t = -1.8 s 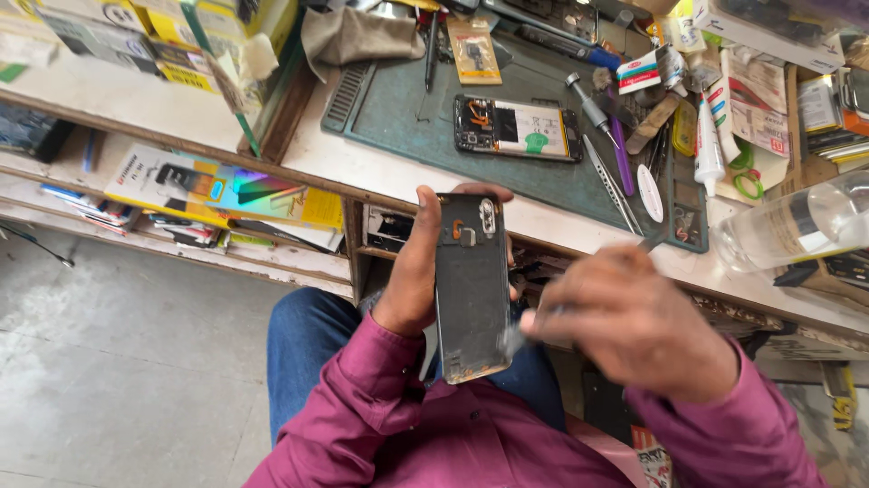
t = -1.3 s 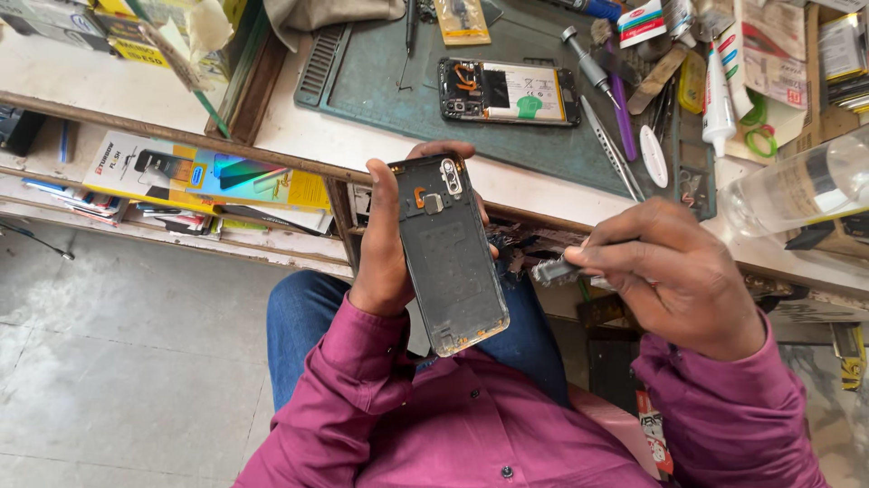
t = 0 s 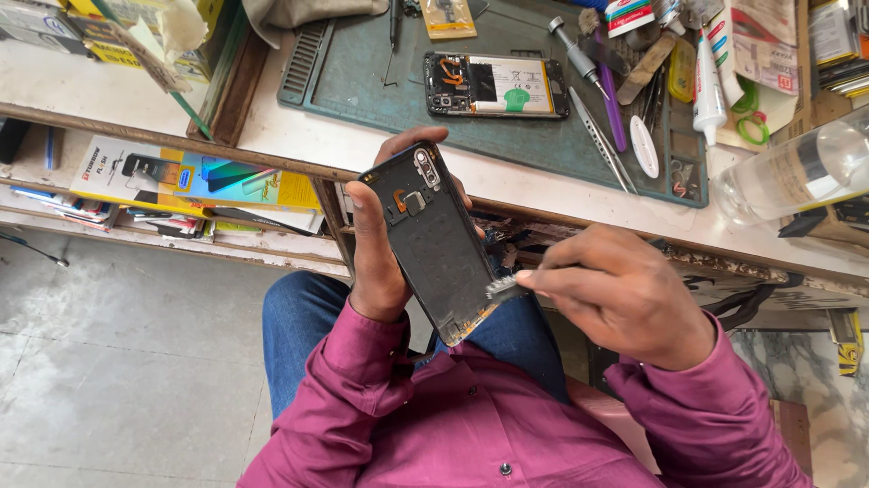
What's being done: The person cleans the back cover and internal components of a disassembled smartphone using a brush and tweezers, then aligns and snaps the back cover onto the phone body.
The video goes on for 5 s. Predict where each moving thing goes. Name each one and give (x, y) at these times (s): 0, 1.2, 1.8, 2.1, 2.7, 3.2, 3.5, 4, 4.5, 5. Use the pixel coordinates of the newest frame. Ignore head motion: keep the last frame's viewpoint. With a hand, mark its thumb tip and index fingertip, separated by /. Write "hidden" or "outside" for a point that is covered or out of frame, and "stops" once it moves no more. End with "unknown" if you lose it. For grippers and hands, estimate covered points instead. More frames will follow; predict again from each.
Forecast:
black phone back cover: (433, 244) (455, 223) (502, 185) (562, 54) (496, 13) (502, 6) stops
opened smartphone body with exposed battery: (494, 85) (494, 85) (494, 85) (494, 85) (494, 85) (494, 85) (494, 83) (496, 97) (481, 248) (481, 264)
small black cleaning brush: (513, 285) (607, 320) (601, 251) (635, 108) (553, 32) (520, 89) (526, 85) (559, 118) (572, 236) (582, 221)
left hand: (344, 190)/(438, 129) (405, 170)/(414, 126) (488, 183)/(429, 93) (470, 167)/(398, 79) (462, 195)/(455, 139) (457, 198)/(456, 145) (457, 199)/(454, 145) (475, 200)/(453, 127) (443, 205)/(520, 197) (462, 225)/(501, 216)
right hand: (550, 288)/(532, 274) (544, 290)/(531, 233) (531, 264)/(569, 170) (571, 144)/(628, 54) (519, 83)/(531, 13) (503, 143)/(482, 56) (503, 129)/(496, 50) (508, 172)/(514, 68) (521, 262)/(538, 199) (593, 228)/(578, 198)

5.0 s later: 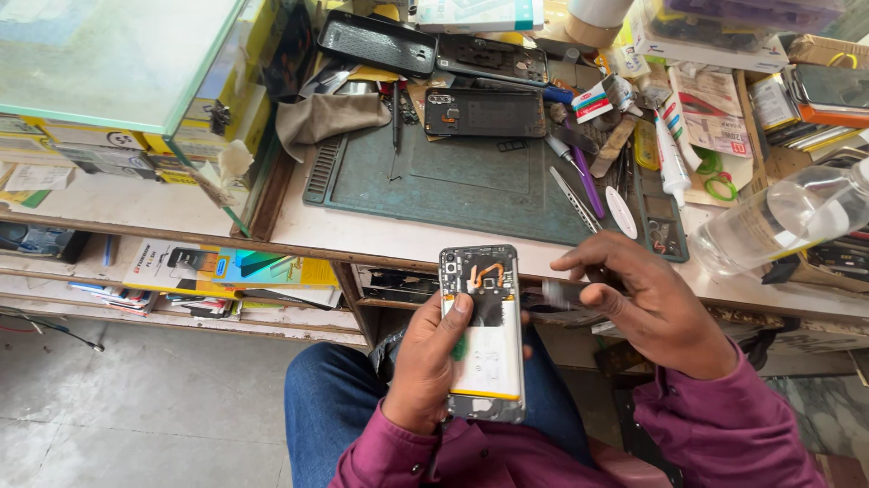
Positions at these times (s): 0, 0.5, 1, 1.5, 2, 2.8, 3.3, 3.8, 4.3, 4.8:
opened smartphone body with exposed battery: (482, 333) (478, 346) (467, 333) (461, 327) (442, 314) (416, 294) (417, 285) (421, 283) (441, 266) (452, 269)
small black cleaning brush: (570, 287) (533, 284) (517, 365) (520, 347) (516, 391) (520, 331) (471, 374) (486, 343) (496, 328) (497, 340)
left hand: (463, 298)/(498, 287) (472, 304)/(486, 288) (456, 294)/(472, 277) (446, 291)/(461, 273) (427, 279)/(442, 259) (379, 268)/(432, 250) (379, 260)/(417, 239) (384, 249)/(431, 235) (399, 237)/(436, 219) (414, 236)/(458, 223)
right hand: (580, 294)/(565, 267) (553, 286)/(543, 276) (550, 350)/(533, 349) (549, 353)/(538, 347) (546, 381)/(537, 376) (529, 344)/(532, 338) (500, 367)/(499, 360) (507, 352)/(510, 347) (512, 343)/(515, 335) (517, 350)/(520, 344)

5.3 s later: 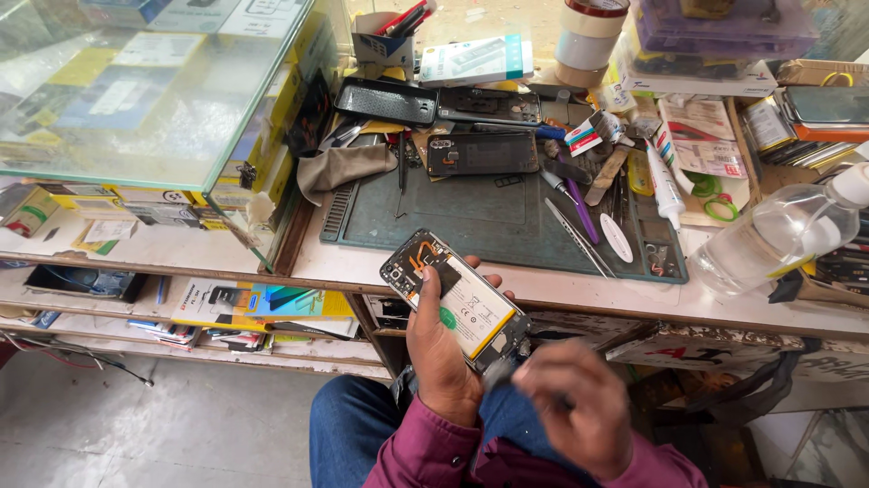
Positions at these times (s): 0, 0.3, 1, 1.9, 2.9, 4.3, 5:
opened smartphone body with exposed battery: (455, 301) (454, 301) (453, 299) (449, 302) (456, 303) (490, 329) (485, 334)
small black cleaning brush: (506, 370) (492, 392) (508, 364) (537, 339) (563, 305) (541, 399) (590, 291)
left hand: (421, 271)/(461, 260) (419, 273)/(458, 258) (416, 273)/(452, 258) (415, 278)/(444, 257) (388, 296)/(444, 256) (441, 296)/(487, 273) (432, 297)/(467, 255)
right hand: (525, 382)/(526, 375) (525, 389)/(520, 382) (524, 372)/(527, 365) (545, 351)/(551, 344) (584, 317)/(584, 313) (579, 397)/(561, 388) (614, 313)/(605, 294)

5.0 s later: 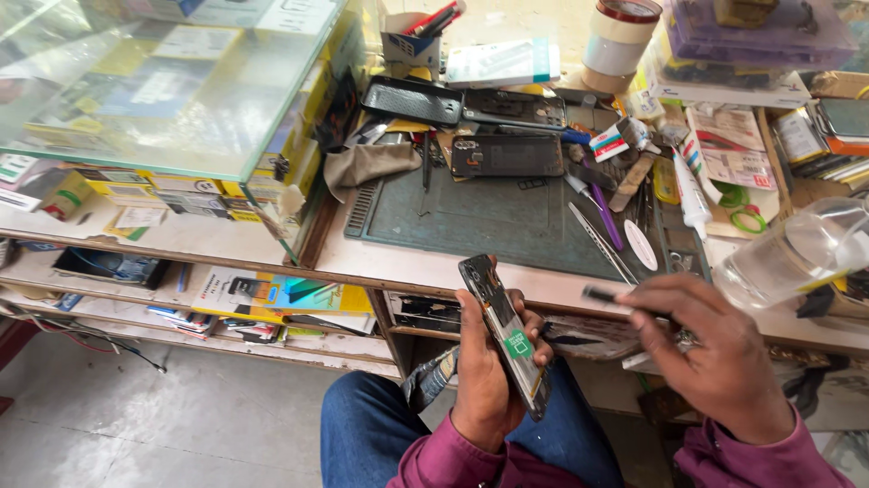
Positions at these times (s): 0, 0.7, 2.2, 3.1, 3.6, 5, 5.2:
opened smartphone body with exposed battery: (505, 336) (520, 356) (554, 382) (572, 384) stops
small black cleaning brush: (614, 298) (638, 292) (591, 351) (616, 339) (618, 336) (607, 378) (621, 350)
left hand: (454, 297)/(490, 257) (533, 344)/(538, 279) (562, 435)/(576, 320) (580, 437)/(591, 322) (581, 437)/(583, 324) (569, 435)/(594, 326) (563, 435)/(591, 326)
right hand: (638, 321)/(630, 302) (651, 310)/(651, 284) (632, 369)/(613, 352) (651, 367)/(639, 350) (659, 369)/(649, 356) (644, 372)/(638, 359) (646, 367)/(636, 350)

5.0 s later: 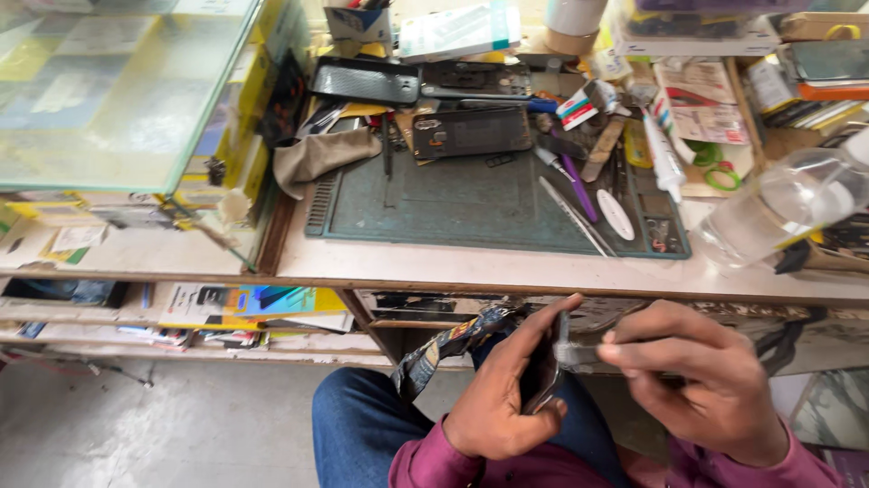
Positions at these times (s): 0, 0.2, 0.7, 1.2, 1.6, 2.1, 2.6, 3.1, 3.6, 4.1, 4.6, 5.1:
opened smartphone body with exposed battery: (546, 363) (548, 359) (538, 358) (536, 357) (540, 361) (547, 351) (541, 351) (530, 391) (534, 383) (549, 391) (548, 394) (530, 382)
small black cleaning brush: (587, 354) (599, 323) (580, 310) (576, 310) (580, 347) (590, 370) (594, 333) (598, 300) (606, 300) (585, 302) (598, 324) (591, 369)
left hand: (553, 414)/(571, 302) (547, 414)/(568, 302) (550, 407)/(552, 297) (549, 405)/(546, 299) (546, 409)/(557, 305) (556, 393)/(545, 305) (556, 395)/(548, 300) (523, 385)/(573, 311) (533, 353)/(575, 332) (545, 364)/(581, 345) (537, 359)/(572, 351) (513, 348)/(529, 336)
right hand: (624, 344)/(616, 333) (626, 338)/(614, 322) (618, 343)/(607, 326) (611, 336)/(603, 322) (613, 344)/(605, 332) (618, 376)/(609, 359) (622, 341)/(611, 329) (628, 319)/(618, 302) (632, 316)/(624, 299) (623, 324)/(608, 304) (630, 341)/(620, 328) (621, 379)/(612, 367)

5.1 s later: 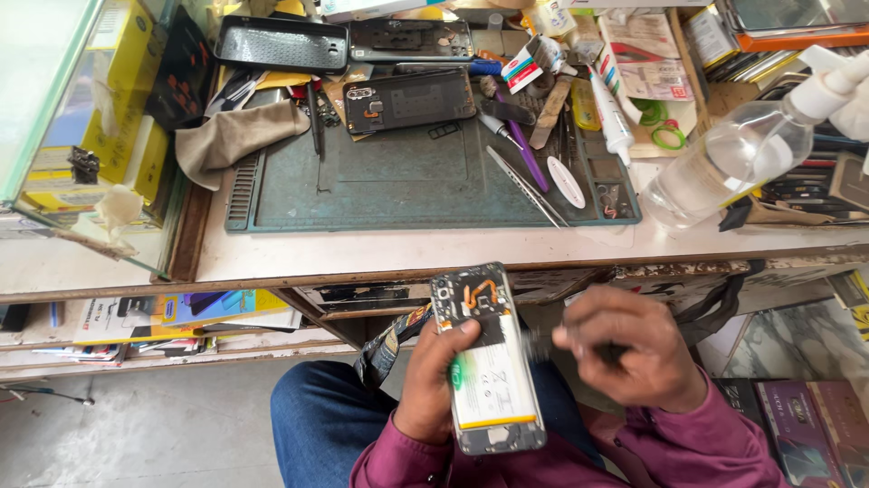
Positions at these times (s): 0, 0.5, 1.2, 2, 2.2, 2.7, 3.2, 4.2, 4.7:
opened smartphone body with exposed battery: (487, 359) (469, 353) (453, 342) (415, 319) (413, 318) (409, 319) (408, 319) stops
small black cleaning brush: (546, 342) (546, 396) (539, 413) (518, 346) (491, 381) (579, 343) (559, 389) (507, 342) (500, 347)
left hand: (467, 327)/(484, 312) (447, 318)/(481, 283) (429, 311)/(461, 277) (383, 302)/(381, 233) (378, 299)/(377, 234) (375, 303)/(366, 241) (377, 304)/(366, 244) (371, 307)/(365, 247) (368, 305)/(363, 244)
right hand: (576, 347)/(566, 338) (576, 386)/(564, 381) (577, 404)/(561, 398) (530, 368)/(535, 364) (514, 382)/(524, 381) (545, 365)/(571, 334) (511, 360)/(516, 349) (501, 362)/(505, 339) (503, 363)/(508, 337)

